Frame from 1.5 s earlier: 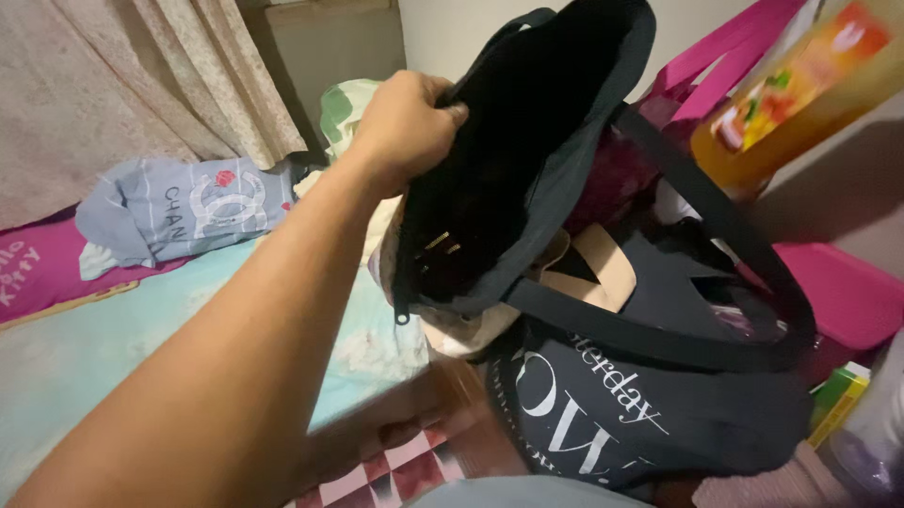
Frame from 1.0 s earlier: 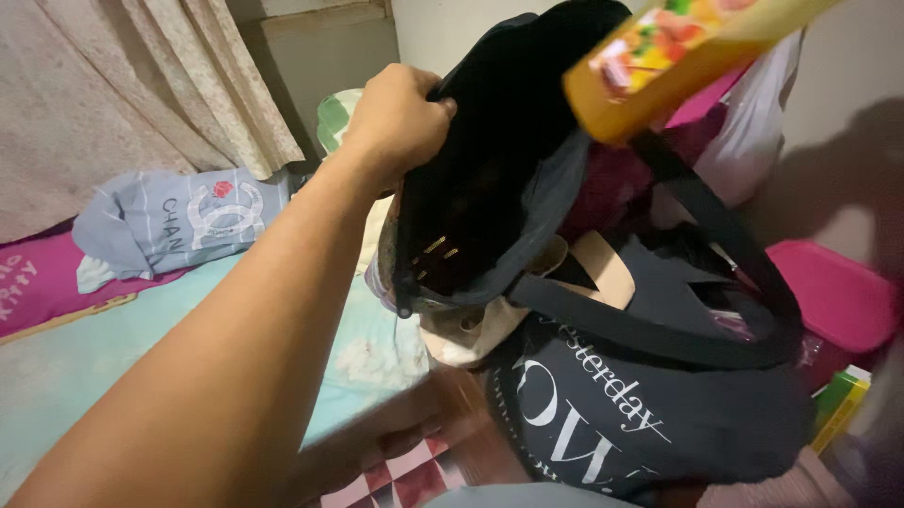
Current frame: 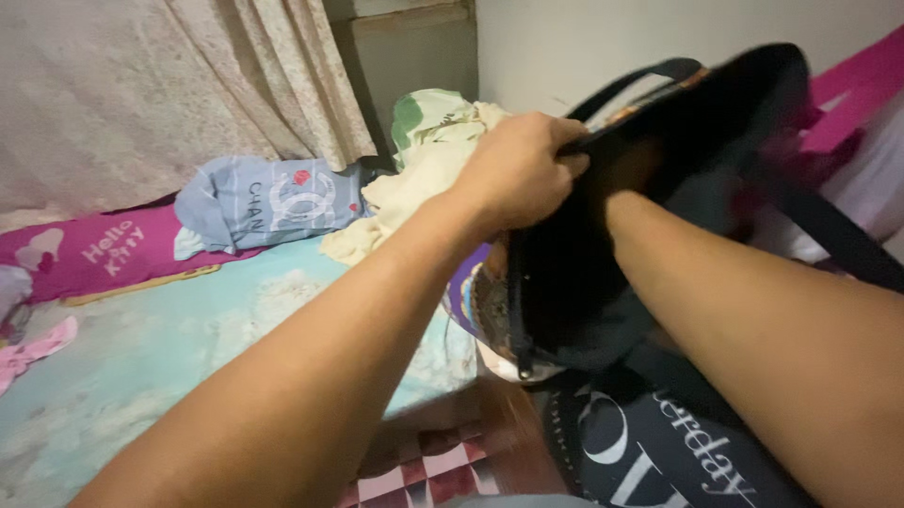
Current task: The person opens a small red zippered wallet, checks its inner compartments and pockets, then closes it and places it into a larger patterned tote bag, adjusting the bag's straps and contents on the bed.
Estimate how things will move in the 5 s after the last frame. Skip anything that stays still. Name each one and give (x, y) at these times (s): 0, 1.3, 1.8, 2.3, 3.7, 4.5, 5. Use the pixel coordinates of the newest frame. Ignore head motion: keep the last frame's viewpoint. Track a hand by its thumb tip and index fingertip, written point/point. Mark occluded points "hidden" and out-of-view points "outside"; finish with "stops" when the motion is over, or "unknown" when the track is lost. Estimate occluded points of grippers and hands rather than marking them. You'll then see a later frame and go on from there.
patterned tote bag with black straps: (579, 247) (609, 251) (599, 244) (592, 237) (553, 207) (574, 218) (585, 243)
small black pouch: hidden hidden hidden (759, 278) (655, 97) hidden hidden
left hand: (579, 163)/(587, 138) (619, 194)/(617, 169) (609, 187)/(602, 164) (597, 186)/(595, 170) (552, 120)/(557, 118) (565, 154)/(575, 130) (609, 184)/(613, 161)
right hand: (597, 142)/(610, 138) outside (796, 283)/(812, 270) (778, 307)/(778, 290) (699, 130)/(695, 90) (596, 216)/(602, 210) (636, 197)/(637, 186)

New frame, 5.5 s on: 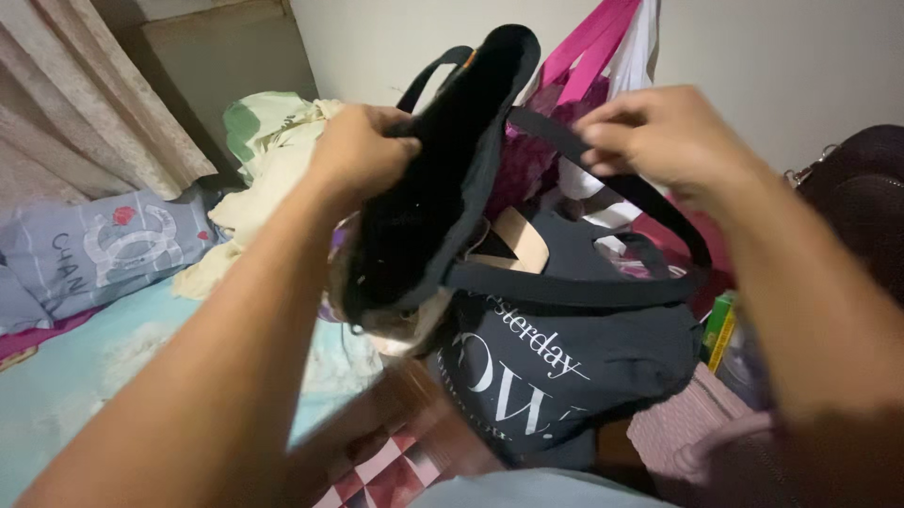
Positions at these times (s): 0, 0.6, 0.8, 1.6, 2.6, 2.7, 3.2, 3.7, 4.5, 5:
patterned tote bag with black straps: (428, 190) (422, 189) (422, 190) (433, 174) (423, 183) (415, 186) (381, 203) (330, 230) (331, 308) (330, 352)
left hand: (416, 144)/(419, 124) (411, 147)/(419, 135) (416, 151)/(413, 134) (483, 233)/(425, 152) (408, 201)/(396, 198) (402, 199)/(391, 196) (368, 194)/(357, 180) (293, 172)/(275, 154) (308, 283)/(300, 275) (338, 337)/(314, 333)
right hand: (595, 134)/(585, 132) (597, 145)/(592, 135) (563, 167)/(576, 134) (521, 181)/(534, 159) (506, 179)/(513, 162) (500, 179)/(505, 161) (486, 152)/(486, 135) (426, 130)/(419, 126) (440, 261)/(424, 247) (431, 293)/(428, 269)

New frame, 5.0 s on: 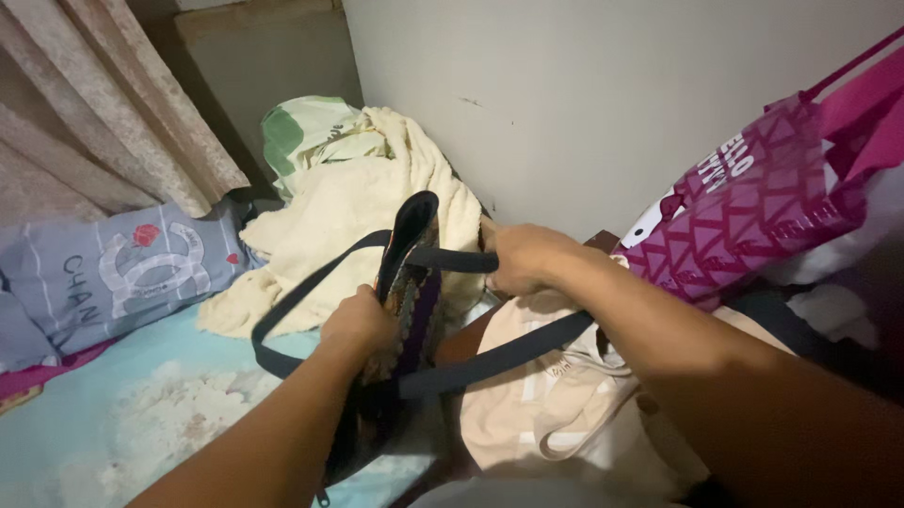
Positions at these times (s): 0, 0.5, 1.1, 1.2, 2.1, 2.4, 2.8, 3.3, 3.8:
patterned tote bag with black straps: (395, 332) (366, 302) (376, 356) (374, 351) (337, 222) stops
beige canvas tote bag: (572, 395) (572, 395) (572, 395) (572, 395) (441, 248) (450, 238) (453, 252) (461, 280) (454, 246)
left hand: (393, 310)/(370, 303) (329, 283)/(320, 286) (382, 313)/(389, 311) (383, 290)/(374, 276) (415, 286)/(427, 279) (413, 285)/(407, 237) (422, 273)/(414, 216) (471, 295)/(445, 299) (390, 227)/(385, 212)
right hand: (497, 279)/(495, 253) (485, 271)/(482, 263) (488, 238)/(485, 220) (491, 228)/(489, 207) (498, 222)/(498, 182) (528, 210)/(536, 177) (545, 224)/(552, 196) (529, 242)/(521, 236) (555, 208)/(547, 201)

